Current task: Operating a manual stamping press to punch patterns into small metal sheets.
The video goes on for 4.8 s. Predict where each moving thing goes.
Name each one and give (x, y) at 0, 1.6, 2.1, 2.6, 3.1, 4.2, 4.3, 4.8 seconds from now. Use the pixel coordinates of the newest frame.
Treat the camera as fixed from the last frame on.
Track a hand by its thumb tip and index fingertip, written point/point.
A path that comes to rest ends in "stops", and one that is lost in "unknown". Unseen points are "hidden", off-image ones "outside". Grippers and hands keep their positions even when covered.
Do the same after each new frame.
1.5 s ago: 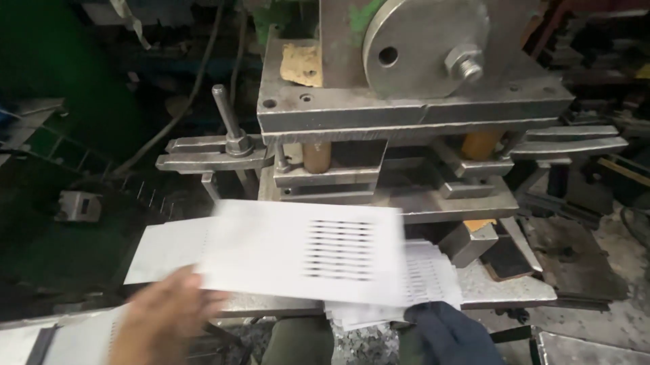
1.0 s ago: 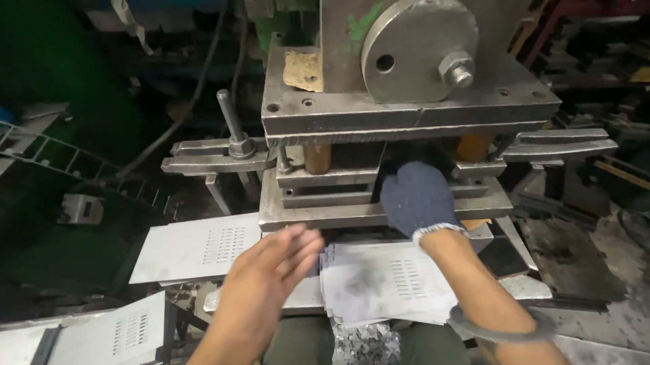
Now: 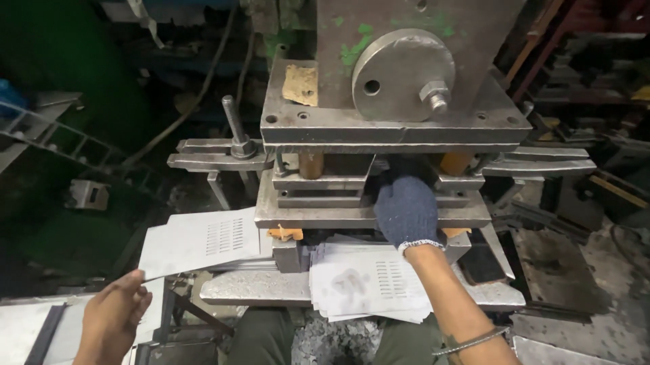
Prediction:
slotted metal sheet: (378, 180) (379, 276) (373, 279) (373, 279) (373, 279) hidden hidden hidden
slotted metal sheet: (200, 243) hidden (399, 186) (389, 185) (390, 183) (377, 284) stops
slotted metal sheet: hidden (217, 240) (217, 240) (217, 240) (211, 256) (385, 227) (393, 202) (391, 183)
right hand: (385, 188)/(391, 197) (408, 308)/(394, 308) (381, 208)/(386, 208) (394, 190)/(399, 196) (395, 188)/(399, 194) (398, 285)/(385, 286) (392, 245)/(382, 246) (403, 189)/(407, 202)

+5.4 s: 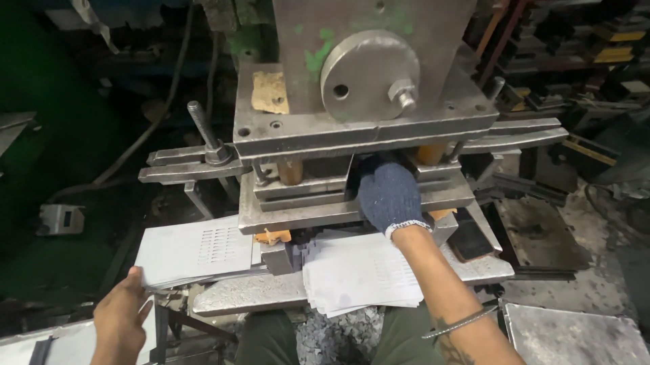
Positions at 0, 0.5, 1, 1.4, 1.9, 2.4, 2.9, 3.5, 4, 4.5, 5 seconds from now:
slotted metal sheet: (364, 172) (362, 169) (377, 260) (361, 266) (361, 266) (361, 266) (361, 266) hidden hidden hidden hidden
slotted metal sheet: (195, 251) (168, 271) (271, 255) (386, 163) (370, 166) (360, 170) (355, 180) (365, 269) stops
slotted metal sheet: hidden (184, 245) (184, 245) (184, 245) (184, 245) (189, 251) (163, 276) (355, 213) (357, 177) (368, 202) (379, 162)
left hand: (132, 271)/(138, 276) (95, 310)/(101, 319) (179, 290)/(192, 283) (296, 216)/(308, 215) (145, 260)/(142, 257) (130, 276)/(135, 280) (93, 313)/(99, 322) (281, 245)/(293, 245) (281, 247)/(300, 241) (261, 283)/(275, 278) (247, 297)/(258, 292)
right hand: (369, 178)/(375, 188) (369, 194)/(364, 192) (399, 284)/(388, 291) (366, 189)/(369, 188) (373, 176)/(380, 187) (370, 171)/(376, 177) (376, 203)/(372, 202) (369, 290)/(374, 285) (363, 184)/(369, 185) (372, 217)/(375, 204) (372, 184)/(370, 185)

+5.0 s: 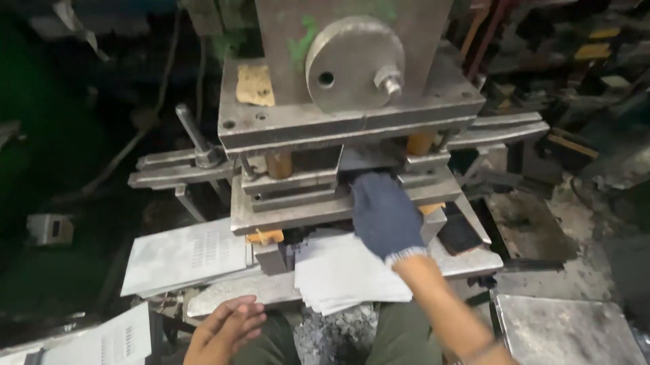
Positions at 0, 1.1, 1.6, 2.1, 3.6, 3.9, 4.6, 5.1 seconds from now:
slotted metal sheet: (364, 164) (353, 178) (352, 178) (365, 263) (350, 270) (350, 270) hidden hidden
slotted metal sheet: (186, 257) (172, 266) hidden hidden (349, 178) (347, 180) (358, 268) (353, 270)
slotted metal sheet: hidden hidden (163, 256) (163, 256) (190, 259) (183, 264) (197, 281) (354, 171)
left hand: (241, 305)/(251, 300) (104, 301)/(108, 305) unknown
right hand: (360, 186)/(358, 187) (357, 183)/(364, 186) (352, 187)/(366, 191) (390, 286)/(376, 296) (357, 194)/(360, 194) (357, 184)/(361, 186) (387, 286)/(378, 291) (355, 191)/(359, 192)

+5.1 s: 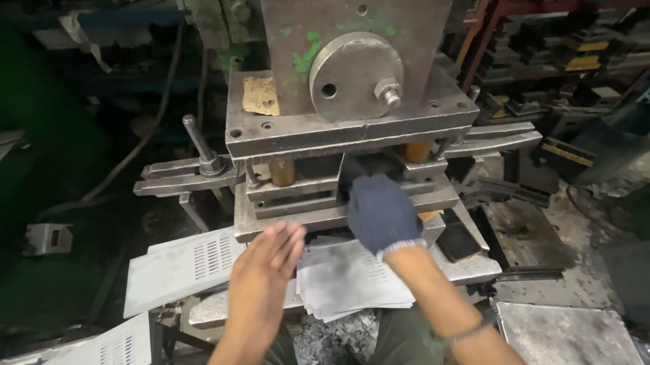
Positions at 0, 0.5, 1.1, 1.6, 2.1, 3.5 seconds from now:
slotted metal sheet: (355, 177) (356, 177) (354, 178) (352, 185) (391, 267) (355, 268)
slotted metal sheet: (183, 270) (183, 270) (187, 269) (153, 293) (303, 255) (357, 174)
left hand: (269, 232)/(287, 225) (188, 324)/(201, 321) (117, 305)/(127, 315) (83, 325)/(96, 324) (208, 283)/(215, 284) (207, 280)/(222, 272)
right hand: (357, 197)/(360, 199) (361, 189)/(366, 193) (356, 190)/(361, 193) (362, 190)/(366, 190) (395, 292)/(382, 296) (365, 183)/(372, 189)

